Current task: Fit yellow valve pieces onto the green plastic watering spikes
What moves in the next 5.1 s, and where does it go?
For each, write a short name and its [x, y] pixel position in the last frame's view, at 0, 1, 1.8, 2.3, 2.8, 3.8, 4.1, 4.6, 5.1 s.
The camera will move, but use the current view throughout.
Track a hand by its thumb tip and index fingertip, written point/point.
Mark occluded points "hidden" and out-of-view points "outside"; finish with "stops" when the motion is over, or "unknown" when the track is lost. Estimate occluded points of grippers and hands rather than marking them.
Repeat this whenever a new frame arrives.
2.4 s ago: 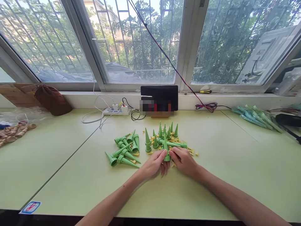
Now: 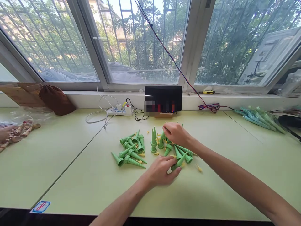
green plastic watering spike: [180, 161] [179, 160] [170, 149] [171, 159] [171, 162] stops
small yellow valve piece: hidden hidden hidden hidden hidden [164, 149] [169, 148] stops
left hand: [178, 168]/[171, 172] [178, 165]/[172, 170] [171, 153]/[166, 160] [171, 157]/[165, 165] [161, 150]/[167, 149] [164, 150]/[165, 151] [170, 148]/[168, 150] [172, 148]/[169, 151] [170, 145]/[168, 151]
right hand: [164, 127]/[167, 134] [166, 128]/[161, 127] [174, 152]/[176, 156] [174, 149]/[175, 153] [174, 149]/[174, 153] [175, 146]/[173, 149] [173, 149]/[169, 147] [172, 150]/[170, 152] [173, 150]/[169, 150]

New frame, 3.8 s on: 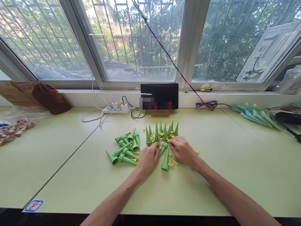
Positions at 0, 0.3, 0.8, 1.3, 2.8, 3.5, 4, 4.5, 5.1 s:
green plastic watering spike: [166, 160] [166, 160] [166, 160] [166, 160] [166, 158] [165, 162] [165, 152] [160, 147] [159, 148]
small yellow valve piece: [160, 148] [164, 146] [165, 146] [166, 147] [169, 144] [168, 144] [174, 142] [167, 147] [166, 147]
left hand: [160, 148]/[161, 149] [165, 147]/[163, 148] [166, 146]/[165, 150] [165, 143]/[163, 150] [170, 162]/[165, 167] [169, 167]/[168, 167] [169, 157]/[170, 153] [164, 150]/[164, 145] [164, 149]/[164, 145]
right hand: [170, 144]/[169, 147] [168, 147]/[165, 145] [167, 149]/[165, 150] [168, 148]/[164, 149] [170, 146]/[168, 146] [170, 146]/[167, 146] [175, 144]/[173, 145] [175, 147]/[174, 152] [170, 148]/[167, 148]

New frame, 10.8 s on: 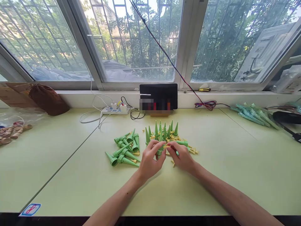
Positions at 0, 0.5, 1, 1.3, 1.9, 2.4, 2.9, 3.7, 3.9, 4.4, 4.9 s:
green plastic watering spike: [160, 148] [160, 148] [160, 148] [160, 148] [160, 147] [161, 144] [161, 144] [161, 142] stops
right hand: [169, 148]/[167, 149] [169, 148]/[168, 148] [169, 148]/[167, 149] [169, 148]/[167, 150] [168, 148]/[166, 149] [169, 147]/[168, 152] [168, 148]/[167, 150] [167, 150]/[171, 157] stops

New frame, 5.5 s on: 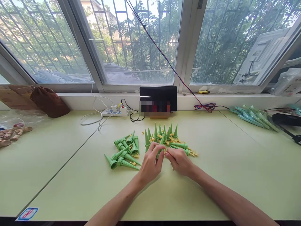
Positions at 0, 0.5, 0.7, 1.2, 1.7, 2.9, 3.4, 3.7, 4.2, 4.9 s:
green plastic watering spike: [161, 144] [161, 145] [161, 145] [161, 145] [165, 148] [170, 149] [175, 132] [169, 129] [167, 133] [170, 130]
left hand: [162, 152]/[166, 149] [162, 152]/[166, 150] [162, 152]/[166, 150] [162, 152]/[166, 150] [166, 156]/[170, 153] [165, 157]/[170, 153] [172, 167]/[171, 173] [171, 165]/[169, 174] [172, 167]/[169, 175] [166, 156]/[167, 159]
right hand: [166, 153]/[172, 161] [166, 154]/[172, 161] [166, 154]/[172, 161] [166, 154]/[173, 163] [172, 147]/[173, 156] [176, 145]/[175, 148] [182, 128]/[181, 131] [172, 122]/[174, 128] [166, 127]/[169, 132] [173, 142]/[173, 144]

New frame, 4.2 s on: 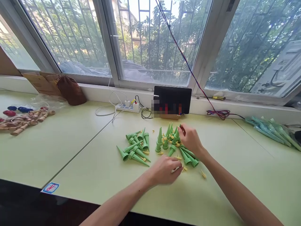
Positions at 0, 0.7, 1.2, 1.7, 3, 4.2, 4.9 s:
left hand: [180, 167]/[176, 175] [175, 156]/[176, 159] [171, 155]/[175, 148] [169, 158]/[173, 145] [171, 154]/[175, 144] [171, 153]/[174, 143] [170, 153]/[173, 142]
right hand: [178, 127]/[180, 133] [184, 143]/[183, 146] [178, 153]/[180, 158] [177, 157]/[180, 159] [177, 149]/[178, 155] [178, 156]/[177, 159] [176, 153]/[175, 155]

